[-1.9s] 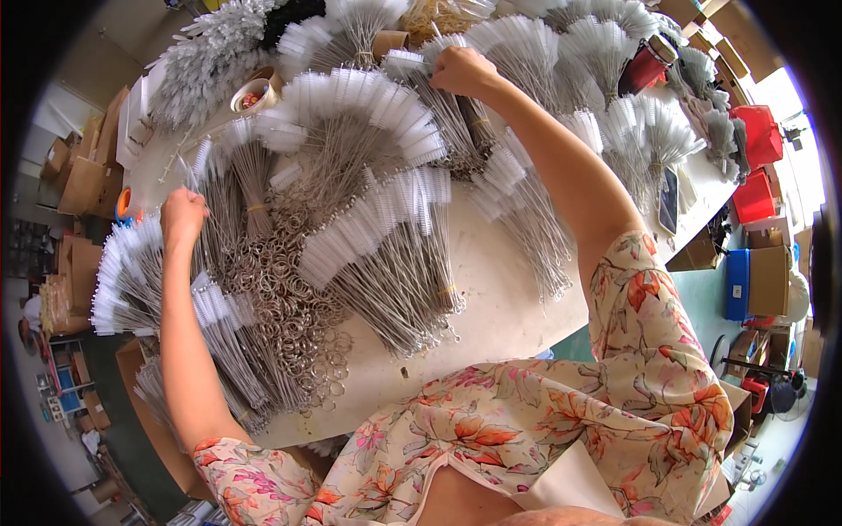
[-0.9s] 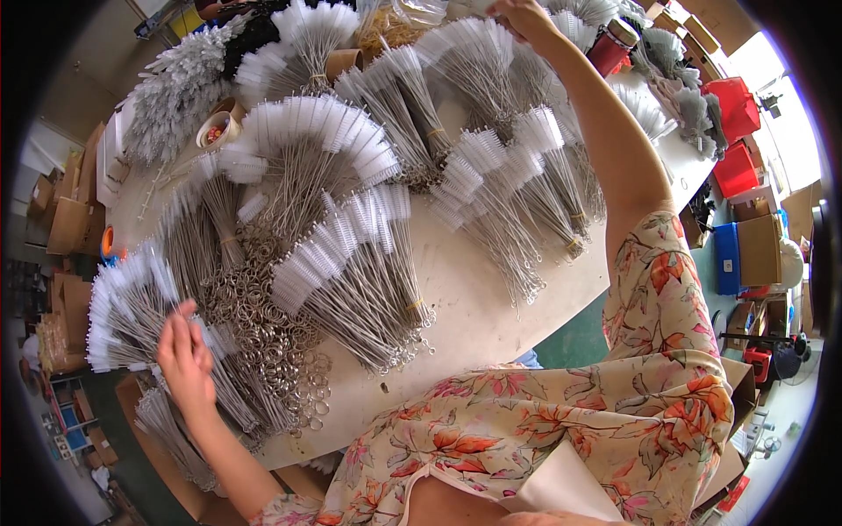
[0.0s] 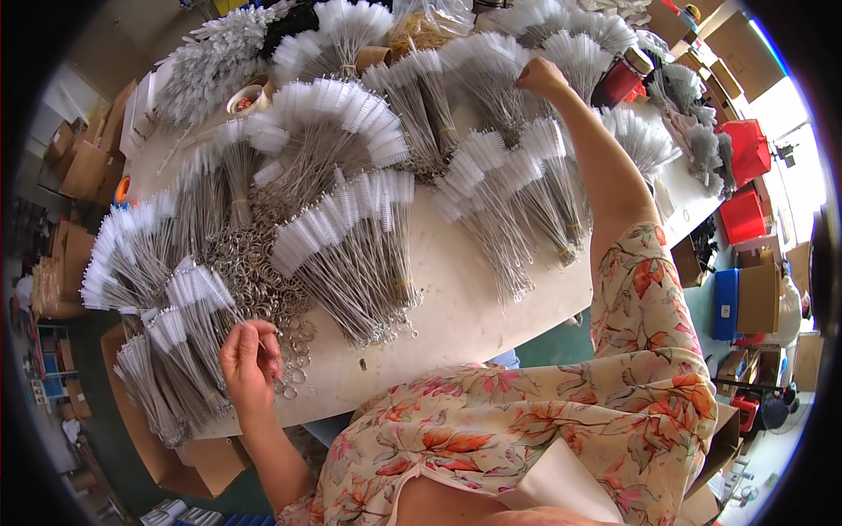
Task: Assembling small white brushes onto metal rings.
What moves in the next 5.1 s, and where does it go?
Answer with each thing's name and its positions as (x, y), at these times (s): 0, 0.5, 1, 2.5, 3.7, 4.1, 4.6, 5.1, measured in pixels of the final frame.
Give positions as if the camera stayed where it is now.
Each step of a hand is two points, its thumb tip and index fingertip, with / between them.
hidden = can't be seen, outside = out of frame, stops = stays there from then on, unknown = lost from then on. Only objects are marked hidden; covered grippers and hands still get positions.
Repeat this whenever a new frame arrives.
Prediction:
bunch of white wire brushes: (232, 309) (265, 224) (414, 341) (364, 334) (330, 366) (318, 375) (412, 347) (402, 352)
metal ring: hidden hidden hidden (286, 338) (304, 403) (295, 390) (350, 396) (347, 397)
left hand: (245, 325)/(268, 332) (321, 260)/(328, 245) (409, 312)/(404, 307) (280, 343)/(284, 342) (304, 401)/(286, 391) (283, 399)/(275, 373) (242, 322)/(235, 327) (225, 320)/(219, 323)
right hand: (517, 83)/(522, 79) (505, 28)/(482, 42) (427, 261)/(400, 267) (350, 360)/(348, 354) (316, 401)/(316, 398) (308, 400)/(307, 389) (364, 388)/(357, 387) (335, 251)/(341, 240)

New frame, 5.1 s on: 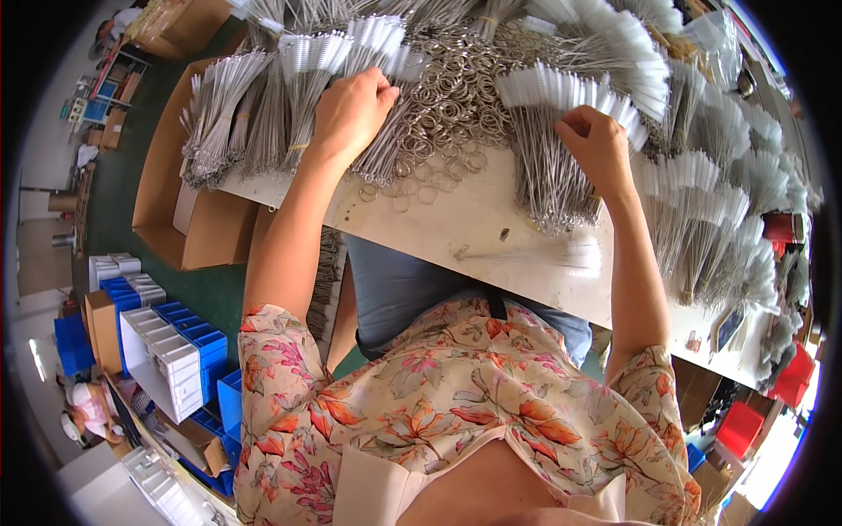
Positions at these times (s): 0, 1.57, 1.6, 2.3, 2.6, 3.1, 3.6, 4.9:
bunch of white wire brushes: hidden hidden hidden hidden (432, 36) (397, 7) hidden (360, 53)
left hand: (392, 90)/(379, 90) (396, 92)/(376, 108) (396, 83)/(377, 104) (372, 80)/(367, 83) (420, 72)/(409, 52) (394, 39)/(374, 47) (242, 115)/(238, 125) (342, 50)/(365, 57)
right hand: (561, 124)/(566, 123) (437, 104)/(441, 97) (437, 103)/(441, 96) (577, 123)/(588, 126) (578, 128)/(591, 132) (584, 130)/(584, 134) (750, 206)/(737, 199) (776, 253)/(775, 253)

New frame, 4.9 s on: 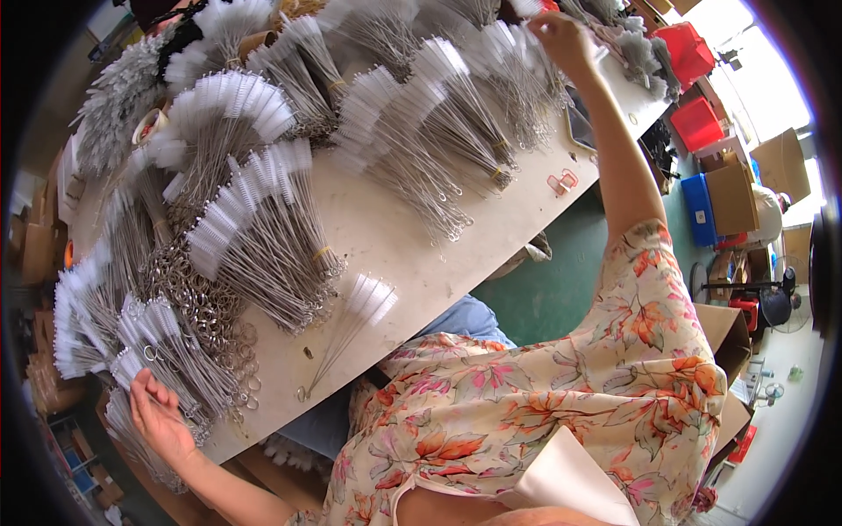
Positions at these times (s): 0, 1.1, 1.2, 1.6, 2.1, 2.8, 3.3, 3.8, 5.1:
bunch of white wire brushes: (347, 334) (347, 334) (347, 334) (347, 334) (346, 336) (311, 390) (303, 380) (305, 372) (271, 463)
metal ring: (301, 393) hidden hidden hidden (297, 390) (280, 416) (264, 416) (261, 414) (231, 497)
bunch of white wire brushes: (137, 368) (311, 319) (318, 331) (350, 378) (388, 331) (305, 411) (260, 422) (268, 408) (270, 507)
left hand: (130, 381)/(141, 364) (308, 376)/(160, 314) (370, 406)/(244, 302) (358, 388)/(338, 380) (299, 393)/(294, 398) (272, 424)/(264, 410) (256, 429)/(232, 410) (246, 411)/(243, 397) (219, 507)/(221, 494)
right hand: (530, 27)/(532, 27) (313, 319)/(311, 324) (299, 354)/(302, 356) (350, 379)/(366, 384) (350, 369)/(345, 373) (297, 411)/(310, 414) (260, 423)/(261, 414) (265, 405)/(263, 393) (274, 461)/(255, 448)

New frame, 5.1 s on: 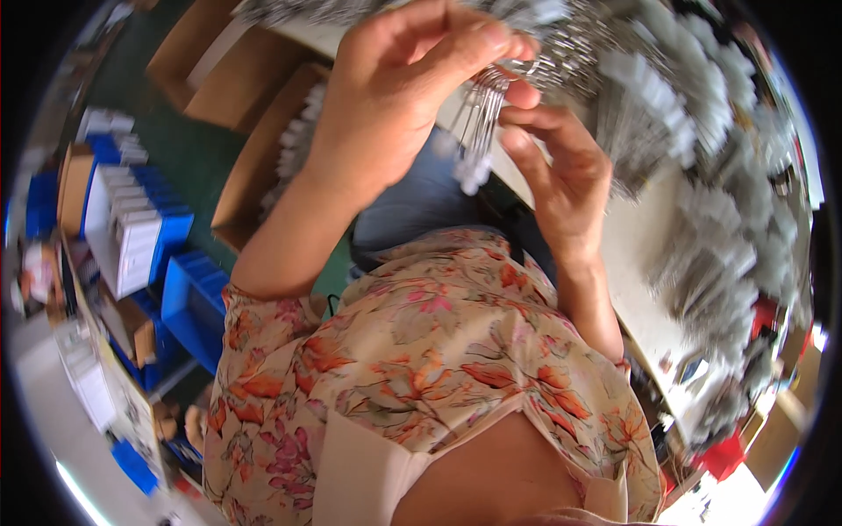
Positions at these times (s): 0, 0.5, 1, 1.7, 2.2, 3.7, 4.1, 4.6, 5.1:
bunch of white wire brushes: hidden hidden hidden hidden hidden outside outside (744, 100) (635, 209)
left hand: (484, 31)/(510, 47) (370, 160)/(370, 159) (315, 151)/(316, 149) outside outside outside outside (713, 117)/(724, 115) (651, 203)/(668, 192)
right hand: (499, 139)/(509, 112) (498, 179)/(495, 180) (502, 183)/(497, 181) (689, 101)/(684, 94) (670, 58)/(673, 60) (779, 153)/(774, 152) (753, 194)/(754, 200) (742, 115)/(728, 102) (696, 182)/(683, 163)

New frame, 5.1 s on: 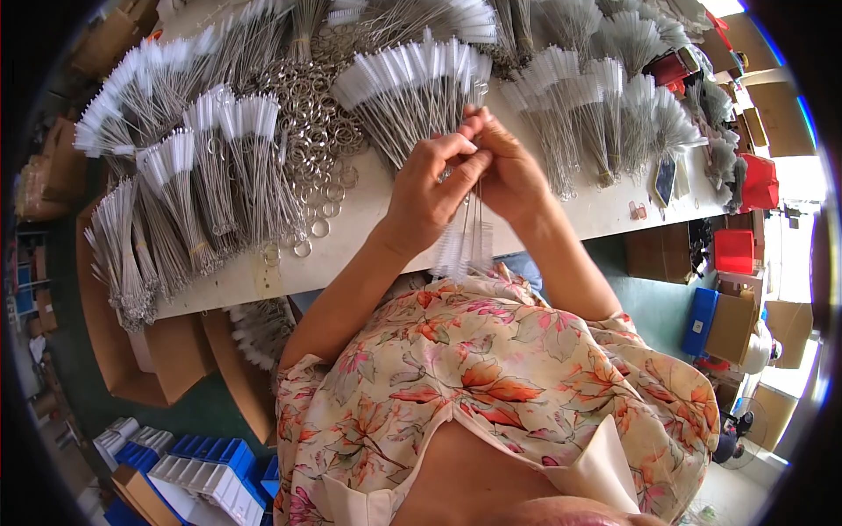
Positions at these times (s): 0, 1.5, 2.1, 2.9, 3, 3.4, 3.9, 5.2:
bunch of white wire brushes: (470, 204) (427, 194) (477, 154) (360, 205) (442, 213) (434, 222) stops
metal ring: hidden (358, 167) (354, 208) (340, 194) (364, 227) (370, 254) stops
left hand: (479, 176)/(480, 157) (345, 163)/(359, 160) (354, 217)/(353, 179) (337, 207)/(337, 171) (322, 201)/(320, 178) (277, 185)/(267, 191) (163, 180)/(164, 186) (165, 172)/(178, 164)
right hand: (498, 107)/(471, 110) (383, 196)/(379, 185) (383, 223)/(372, 214) (369, 208)/(366, 199) (385, 231)/(381, 223) (393, 153)/(392, 145) (456, 49)/(452, 58) (641, 102)/(643, 102)

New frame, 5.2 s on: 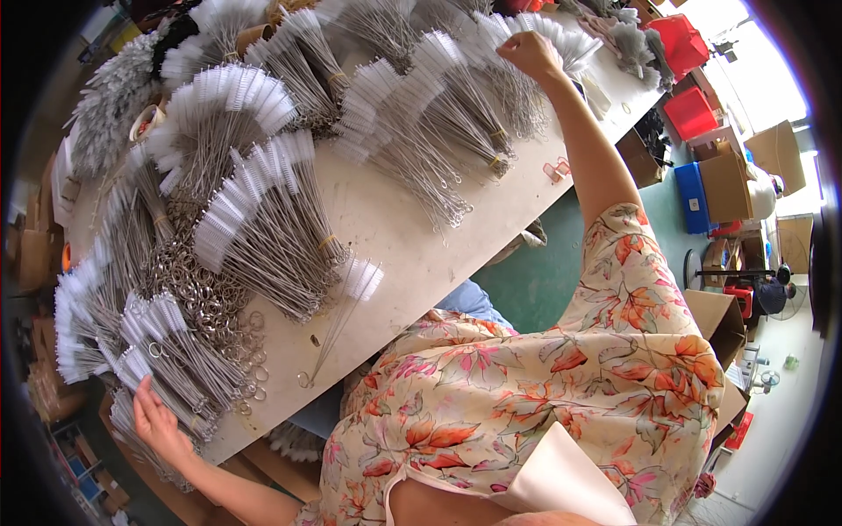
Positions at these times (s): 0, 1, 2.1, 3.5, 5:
bunch of white wire brushes: (342, 320) hidden (356, 306) (296, 350) (248, 403)
metal ring: (304, 380) hidden (303, 382) (240, 404) (209, 467)
bunch of white wire brushes: (129, 372) (326, 348) (443, 277) (248, 380) (244, 459)
left hand: (138, 389)/(143, 375) (312, 312)/(296, 307) (313, 382)/(301, 386) (244, 393)/(215, 384) (196, 465)/(196, 452)
right hand: (506, 46)/(510, 44) (286, 241)/(268, 260) (397, 320)/(392, 317) (245, 379)/(251, 375) (235, 438)/(227, 429)

